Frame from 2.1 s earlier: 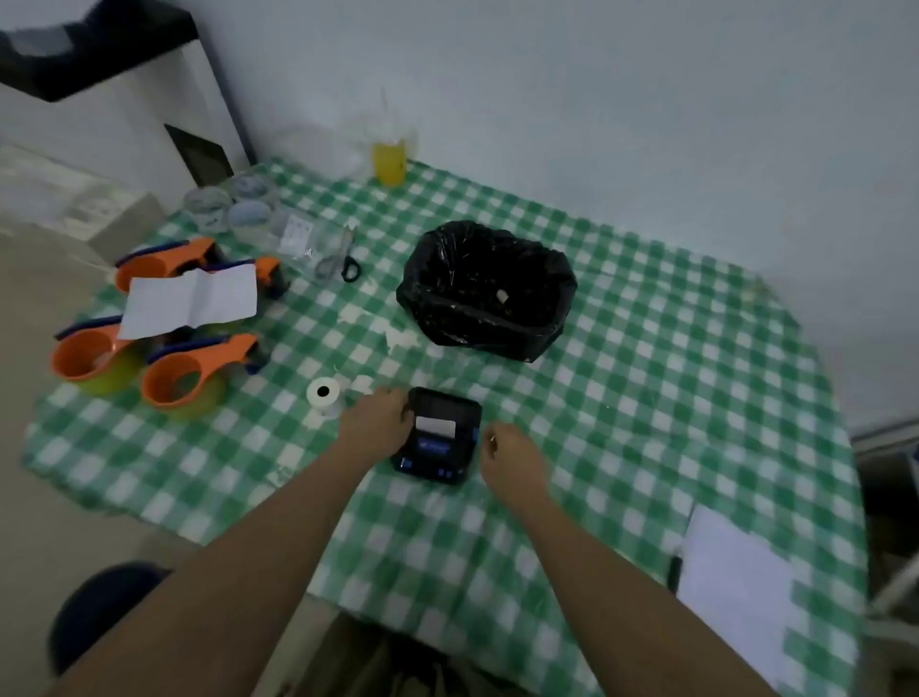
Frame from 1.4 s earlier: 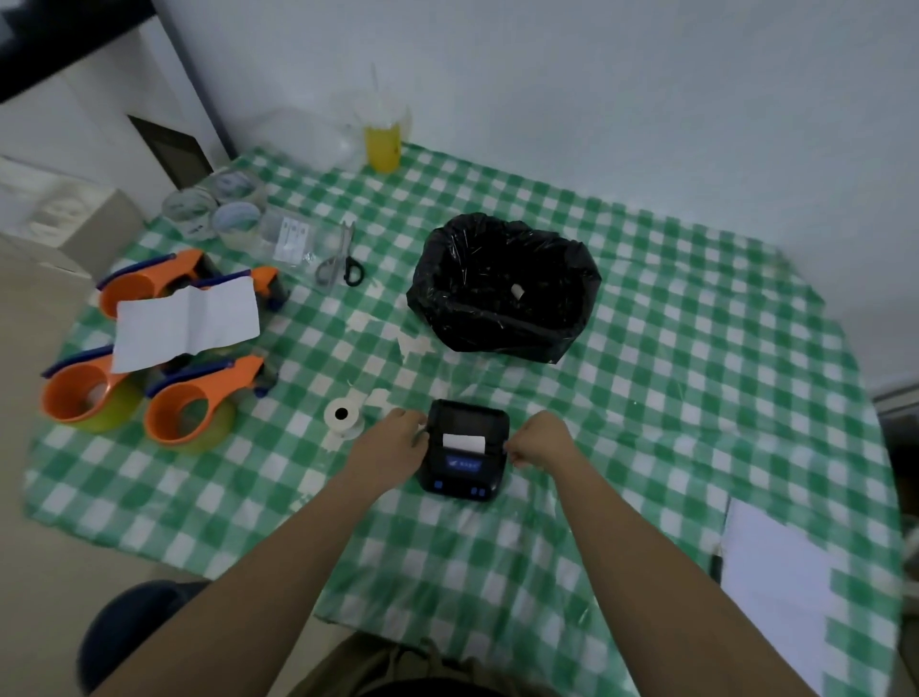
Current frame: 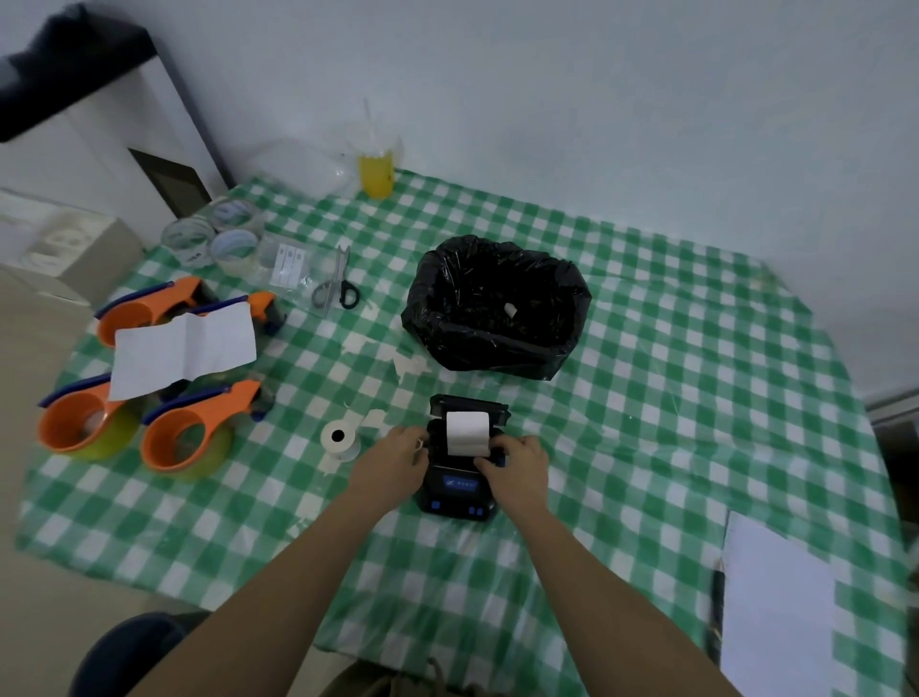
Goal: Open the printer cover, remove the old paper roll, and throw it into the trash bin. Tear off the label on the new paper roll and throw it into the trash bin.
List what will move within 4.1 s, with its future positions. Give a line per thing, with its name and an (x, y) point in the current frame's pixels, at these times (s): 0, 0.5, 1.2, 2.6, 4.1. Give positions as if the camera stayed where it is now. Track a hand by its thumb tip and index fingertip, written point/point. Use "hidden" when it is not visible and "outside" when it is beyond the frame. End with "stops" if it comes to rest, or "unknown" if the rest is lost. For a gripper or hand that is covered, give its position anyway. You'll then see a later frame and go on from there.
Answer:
old white paper roll: (468, 434) (493, 390) (471, 318) stops
new white paper roll: (340, 438) (340, 438) hidden (453, 367) (470, 354)
left hand: (425, 446)/(425, 436) (426, 423)/(430, 408) (373, 441)/(357, 402) (440, 359)/(439, 337) (454, 348)/(468, 320)
right hand: (477, 457)/(489, 445) (505, 420)/(505, 412) (465, 365)/(461, 346) (474, 364)/(469, 333) (473, 359)/(473, 327)

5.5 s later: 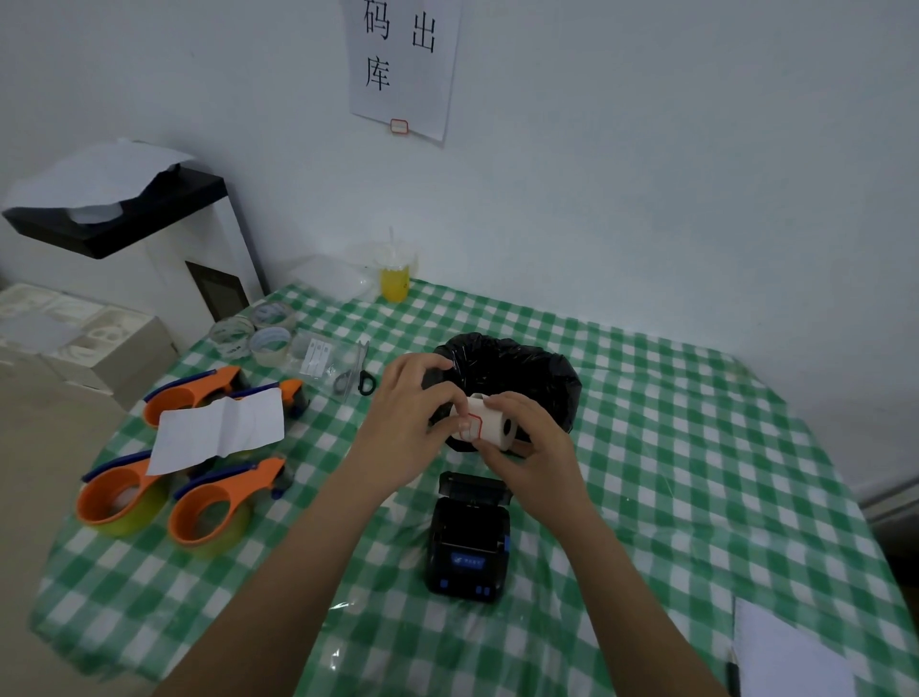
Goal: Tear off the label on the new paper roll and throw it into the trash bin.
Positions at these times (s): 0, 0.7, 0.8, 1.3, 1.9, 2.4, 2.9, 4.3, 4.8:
red-bordered white label: (468, 427) (467, 421) (470, 421) (469, 420) (473, 425) (471, 429) (475, 423) (485, 427) (489, 422)
left hand: (468, 417)/(462, 410) (467, 409)/(463, 401) (469, 410)/(463, 403) (465, 410)/(460, 408) (466, 413)/(459, 411) (461, 409)/(464, 413) (467, 407)/(475, 396) (479, 448)/(482, 402) (480, 436)/(478, 397)
right hand: (477, 442)/(482, 400) (477, 439)/(483, 397) (477, 439)/(483, 397) (476, 437)/(486, 397) (477, 442)/(484, 405) (475, 443)/(484, 406) (475, 437)/(482, 410) (501, 416)/(500, 420) (511, 412)/(506, 416)

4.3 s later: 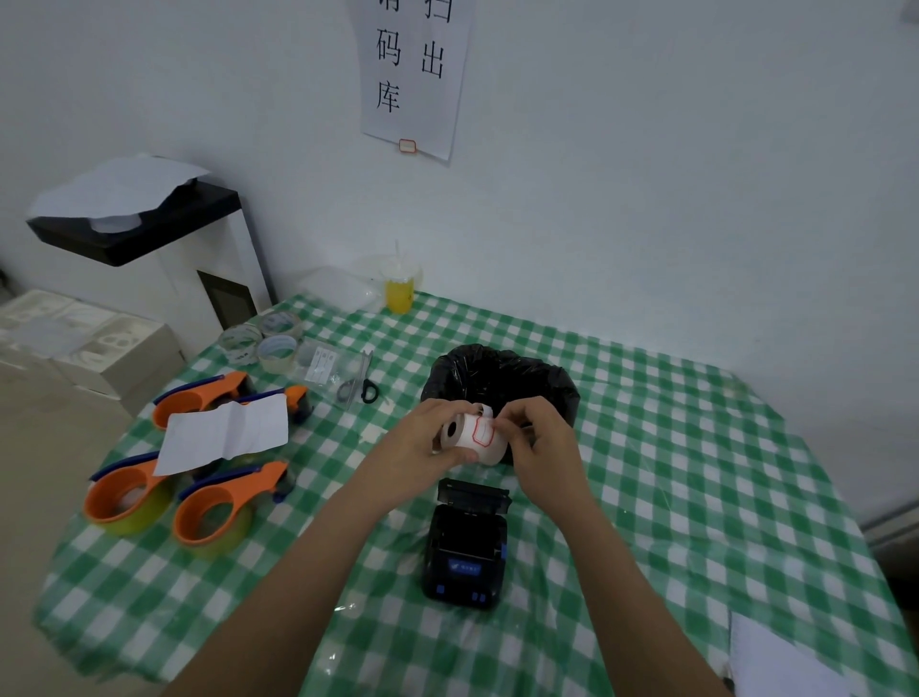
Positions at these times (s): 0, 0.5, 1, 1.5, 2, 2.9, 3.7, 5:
new white paper roll: (472, 435) (472, 433) (477, 425) (466, 404) (465, 402) (468, 403) (471, 406) (449, 396)
red-bordered white label: (482, 431) (487, 427) (483, 405) (481, 384) (485, 381) (489, 383) (490, 382) (507, 386)
left hand: (476, 452)/(480, 407) (477, 440)/(477, 403) (477, 421)/(481, 392) (459, 382)/(474, 378) (464, 377)/(471, 363) (474, 378)/(480, 364) (471, 381)/(477, 364) (447, 380)/(450, 372)
right hand: (499, 421)/(497, 425) (508, 417)/(502, 421) (495, 427)/(493, 392) (486, 402)/(506, 364) (487, 398)/(485, 398) (489, 396)/(486, 394) (498, 393)/(490, 391) (513, 380)/(512, 383)

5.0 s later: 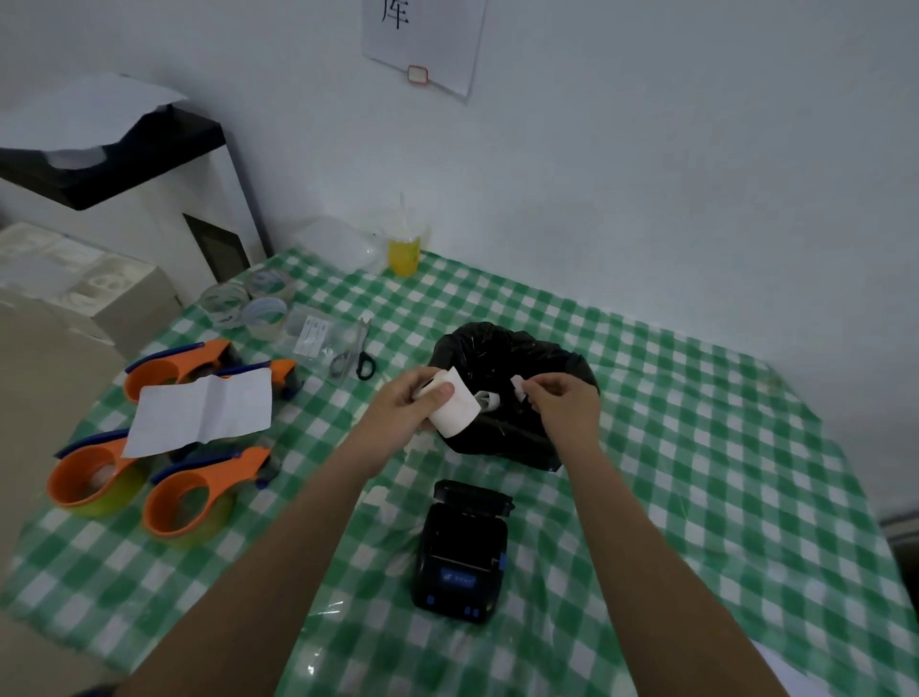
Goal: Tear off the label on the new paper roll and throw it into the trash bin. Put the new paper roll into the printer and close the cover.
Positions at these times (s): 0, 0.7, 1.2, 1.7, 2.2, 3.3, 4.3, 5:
new white paper roll: (449, 402) (442, 391) (454, 406) (481, 469) (465, 538) (463, 539) (463, 560) (463, 560)
red-bordered white label: (518, 387) (492, 391) stops
left hand: (448, 383)/(453, 372) (443, 375)/(448, 367) (455, 389)/(457, 378) (468, 454)/(477, 434) (455, 544)/(457, 512) (432, 523)/(435, 525) (420, 552)/(446, 522) (438, 534)/(444, 528)
right hand: (527, 379)/(525, 383) (500, 384)/(497, 386) (522, 375)/(511, 371) (476, 495)/(483, 457) (470, 563)/(476, 521) (476, 553)/(475, 552) (477, 572)/(476, 567) (496, 533)/(506, 555)

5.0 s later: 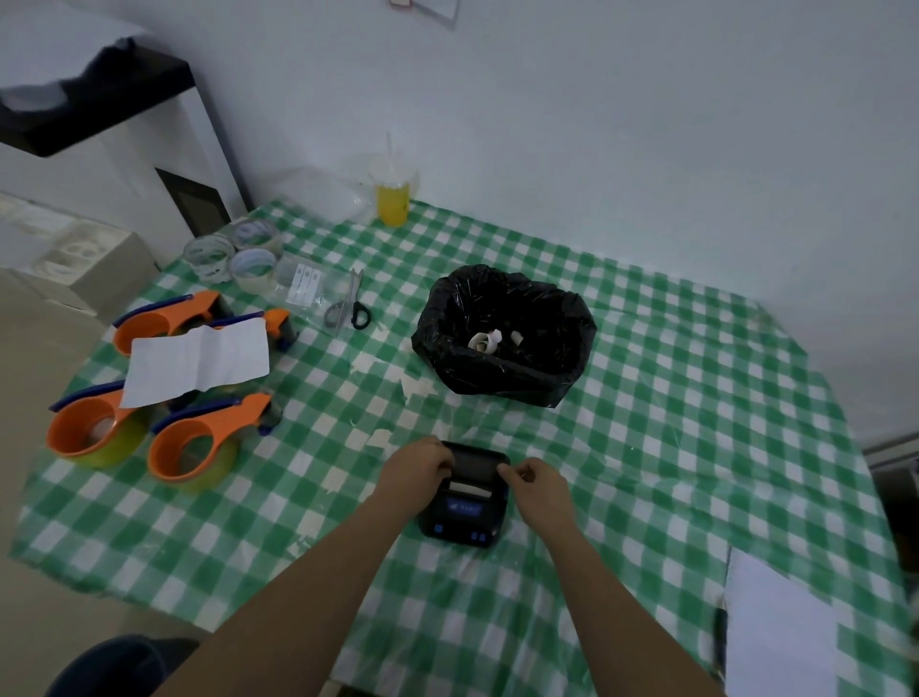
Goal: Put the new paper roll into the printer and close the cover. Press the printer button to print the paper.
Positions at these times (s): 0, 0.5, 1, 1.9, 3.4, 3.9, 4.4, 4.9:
left hand: (444, 466)/(449, 462) (443, 475)/(435, 452) (440, 474)/(437, 450) (424, 485)/(433, 467) (439, 527)/(428, 461) stops
right hand: (500, 463)/(510, 483) (511, 468)/(523, 490) (507, 468)/(518, 488) (498, 477)/(510, 496) (504, 536)/(506, 513) (506, 538)/(506, 510) stops

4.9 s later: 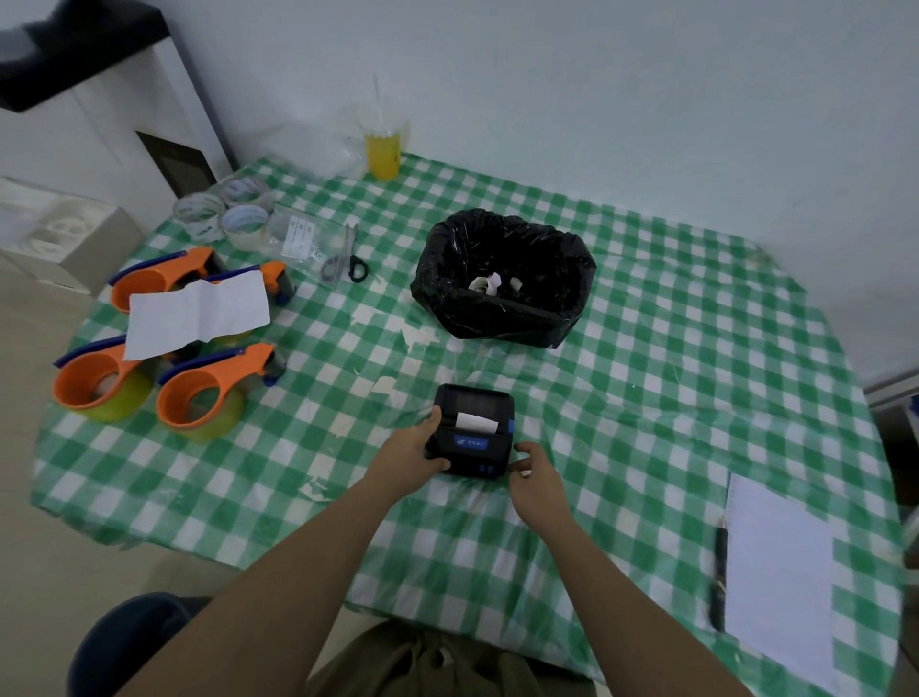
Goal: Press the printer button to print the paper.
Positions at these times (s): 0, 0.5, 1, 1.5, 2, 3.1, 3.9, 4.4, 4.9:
left hand: (447, 462)/(433, 401) (447, 462)/(433, 402) (449, 463)/(434, 399) (444, 465)/(440, 405) (424, 452)/(421, 423) (417, 438)/(421, 426) (420, 435)/(425, 426) (422, 432)/(427, 423) (422, 428)/(429, 419)
right hand: (519, 472)/(518, 445) (516, 471)/(515, 445) (511, 473)/(512, 444) (501, 479)/(510, 448) (488, 470)/(510, 435) (490, 467)/(502, 446) (493, 460)/(516, 439) (502, 445)/(518, 437) (506, 442)/(520, 433)

